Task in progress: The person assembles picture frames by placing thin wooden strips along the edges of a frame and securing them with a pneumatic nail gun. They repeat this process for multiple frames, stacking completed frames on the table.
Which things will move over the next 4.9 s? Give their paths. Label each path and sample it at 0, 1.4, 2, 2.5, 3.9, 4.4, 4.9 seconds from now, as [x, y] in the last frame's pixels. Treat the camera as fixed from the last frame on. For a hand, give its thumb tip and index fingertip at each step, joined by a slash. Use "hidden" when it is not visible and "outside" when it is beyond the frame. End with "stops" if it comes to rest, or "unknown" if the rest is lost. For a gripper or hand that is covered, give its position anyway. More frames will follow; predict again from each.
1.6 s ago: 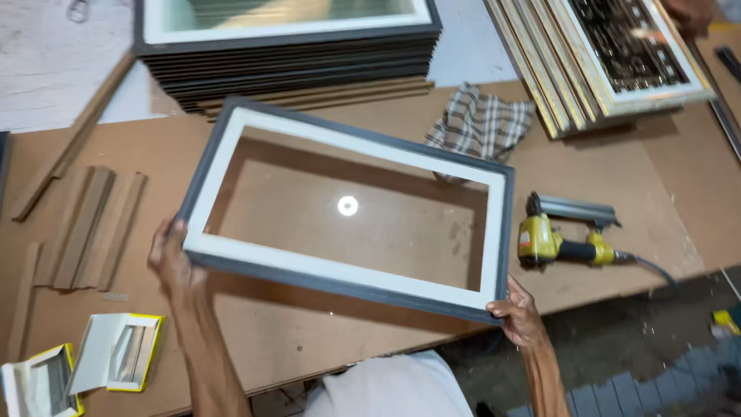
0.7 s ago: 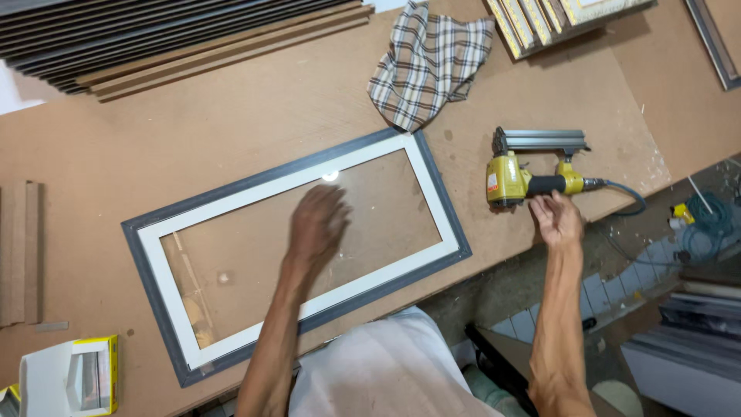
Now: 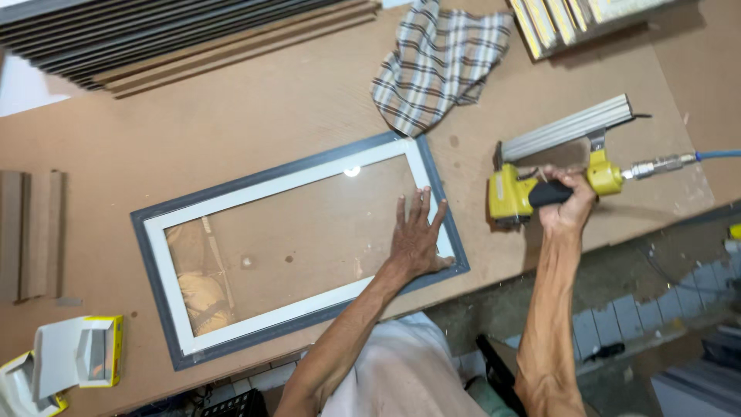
yellow pneumatic nail gun: [553, 174] [515, 194] [521, 206] [514, 201] [407, 184] [334, 200] [330, 202]
long wooden strip: [243, 56] [242, 118] [254, 188] [275, 182] [259, 192] [266, 188] [278, 185]
long wooden strip: [243, 47] [234, 115] [221, 120] stops
left hand: [455, 267]/[444, 201] [253, 119]/[242, 102] [276, 183]/[275, 172] [300, 182]/[302, 172] [304, 187]/[302, 182] [304, 183]/[303, 180] [311, 177]/[314, 174]
right hand: [565, 173]/[572, 170] [517, 195]/[521, 196] [526, 196]/[533, 200] [524, 199]/[532, 196] [436, 199]/[440, 194] [363, 217]/[365, 209] [361, 219]/[362, 211]

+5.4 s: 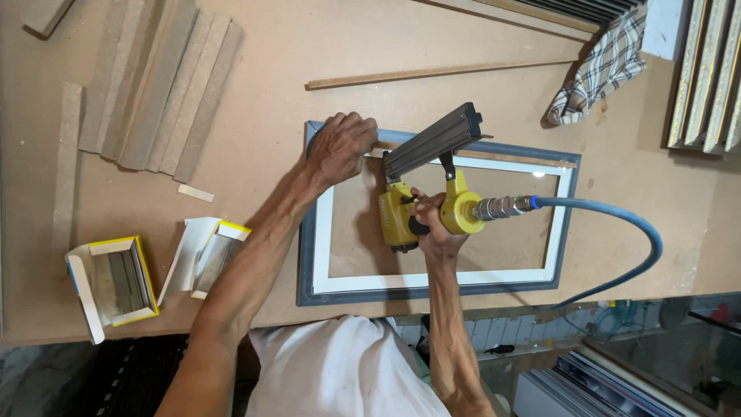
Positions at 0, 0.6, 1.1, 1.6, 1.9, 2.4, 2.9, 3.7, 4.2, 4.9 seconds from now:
yellow pneumatic nail gun: [428, 191] [438, 207] [477, 204] [457, 178] [444, 180] [434, 172] [382, 148] [382, 190] [371, 209] [524, 215]
short wooden strip: [211, 102] [211, 102] [204, 85] [282, 152] [307, 205] [309, 206] [318, 208] [319, 209] [313, 206] [303, 180]
left hand: [356, 147]/[366, 144] [369, 155]/[385, 150] [222, 104]/[202, 90] [282, 160]/[278, 153] [308, 200]/[298, 189] [306, 194]/[300, 189] [319, 201]/[311, 192] [318, 220]/[311, 214] [315, 241]/[306, 237] [302, 227]/[284, 214]
right hand: [426, 206]/[433, 203] [440, 227]/[446, 226] [479, 212]/[483, 210] [457, 190]/[464, 186] [445, 193]/[451, 190] [445, 187]/[452, 188] [404, 161]/[412, 164] [404, 209]/[409, 205] [394, 225]/[400, 224] [529, 233]/[537, 226]

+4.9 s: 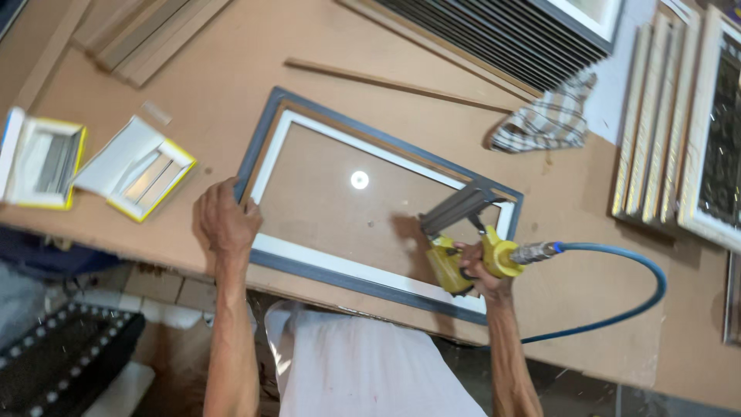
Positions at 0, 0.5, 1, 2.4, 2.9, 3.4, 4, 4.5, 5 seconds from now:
grey picture frame with white border: [376, 206] [359, 160] hidden [393, 236] stops
yellow pneumatic nail gun: [465, 243] [568, 329] [565, 325] [571, 338] [565, 342] [567, 352] [569, 348] [527, 281] [519, 268]
long wooden strip: [399, 151] [397, 96] hidden [378, 310] stops
long wooden strip: [399, 86] [399, 86] [399, 86] [400, 161] [407, 183] [410, 183] [409, 187] [401, 184] [389, 183]
short wooden strip: [262, 156] [227, 17] hidden [516, 277] stops
left hand: [248, 201]/[233, 181] [234, 116]/[222, 68] unknown
right hand: [468, 263]/[476, 256] [566, 335]/[574, 338] [564, 328]/[572, 333] [575, 344]/[581, 347] [566, 347]/[572, 349] [587, 356]/[584, 346] [594, 359]/[588, 344] [526, 295]/[534, 296] [516, 284]/[524, 279]

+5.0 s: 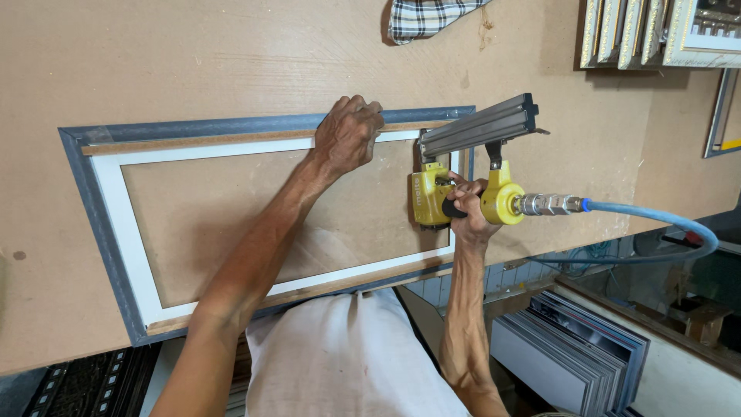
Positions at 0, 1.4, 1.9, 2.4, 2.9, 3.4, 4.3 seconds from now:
yellow pneumatic nail gun: [465, 176] [395, 184] [291, 188] [297, 199] [357, 194] [350, 173] [346, 147]
long wooden strip: [272, 136] [273, 131] [270, 133] [279, 133] [279, 120] stops
left hand: [372, 127]/[376, 130] [319, 122]/[324, 128] [210, 136]/[223, 130] [233, 138]/[245, 136] [113, 80]/[97, 60] outside outside
right hand: [466, 194]/[472, 189] [394, 205]/[396, 204] [297, 210]/[301, 200] [301, 222]/[300, 219] [362, 201]/[366, 189] [356, 178]/[359, 174] [357, 154]/[356, 148]

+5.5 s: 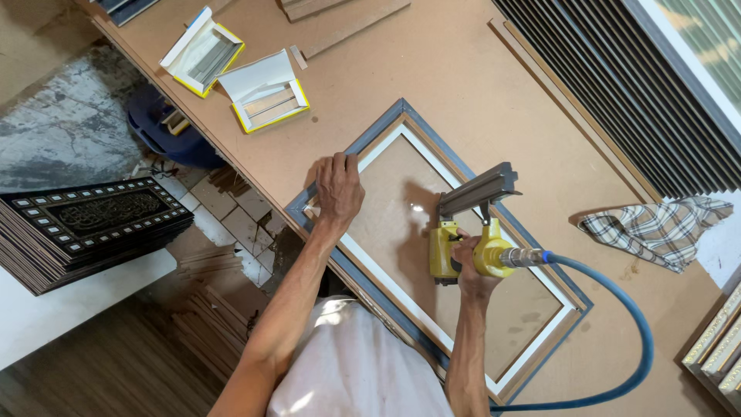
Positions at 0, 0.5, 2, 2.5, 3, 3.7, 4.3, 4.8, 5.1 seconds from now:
grey picture frame with white border: [438, 255] [438, 255] [438, 255] [438, 255] [438, 255] [439, 250] [454, 264] [471, 156] outside
yellow pneumatic nail gun: [469, 232] [473, 216] [453, 174] [420, 204] [410, 205] [550, 357] outside stops
long wooden strip: [394, 310] [394, 310] [394, 310] [394, 310] [394, 310] [394, 310] [393, 322] [426, 258] outside
long wooden strip: [492, 208] [492, 208] [492, 208] [492, 208] [492, 208] [492, 208] [504, 206] [557, 52] outside
short wooden strip: [540, 353] [540, 353] hidden hidden hidden hidden [583, 403] [651, 215] outside
short wooden strip: [354, 164] [357, 172] [371, 175] [367, 171] [369, 170] [360, 158] [355, 155] [300, 110] outside
left hand: [347, 177]/[352, 163] [350, 177]/[353, 170] [366, 185]/[364, 172] [347, 198]/[353, 180] [336, 207]/[339, 194] [331, 186]/[328, 176] [344, 183]/[359, 153] [238, 149]/[251, 63] outside
right hand: [463, 244]/[470, 243] [469, 238]/[477, 231] [457, 199]/[464, 195] [424, 228]/[429, 225] [411, 230]/[418, 231] [551, 382]/[563, 382] outside [535, 268]/[527, 246] outside

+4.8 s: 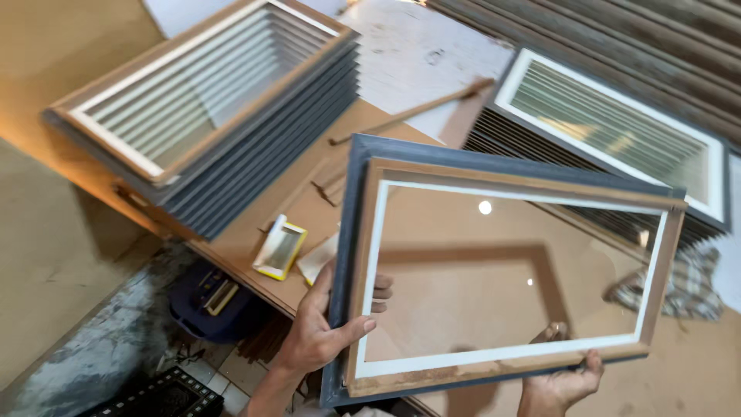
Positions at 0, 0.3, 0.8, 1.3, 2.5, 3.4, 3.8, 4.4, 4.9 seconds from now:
grey picture frame with white border: [509, 272] [255, 116] [206, 96] [226, 103] hidden hidden hidden hidden hidden
grey picture frame with white border: [608, 130] [608, 130] [608, 130] [608, 130] [589, 150] [492, 355] [498, 354] stops
long wooden strip: [504, 371] [316, 153] [249, 100] hidden hidden hidden hidden hidden hidden
long wooden strip: [527, 183] [206, 21] [152, 53] hidden hidden hidden hidden hidden hidden
short wooden strip: [662, 278] outside outside hidden hidden hidden hidden hidden hidden
short wooden strip: [362, 272] [117, 192] [108, 151] hidden hidden hidden hidden hidden hidden
long wooden strip: [561, 214] [561, 214] [561, 214] [561, 214] [561, 214] [561, 214] [561, 214] [530, 235] [506, 248]
long wooden strip: [554, 218] [554, 218] [554, 218] [554, 218] [554, 218] [554, 218] [554, 218] [520, 240] [521, 235]
left hand: [372, 321]/[363, 258] [140, 208]/[97, 171] [128, 156]/[87, 135] unknown
right hand: [598, 352]/[578, 332] [412, 96]/[400, 93] [322, 64]/[324, 83] [489, 210]/[486, 213] [675, 255]/[677, 247] outside outside outside outside

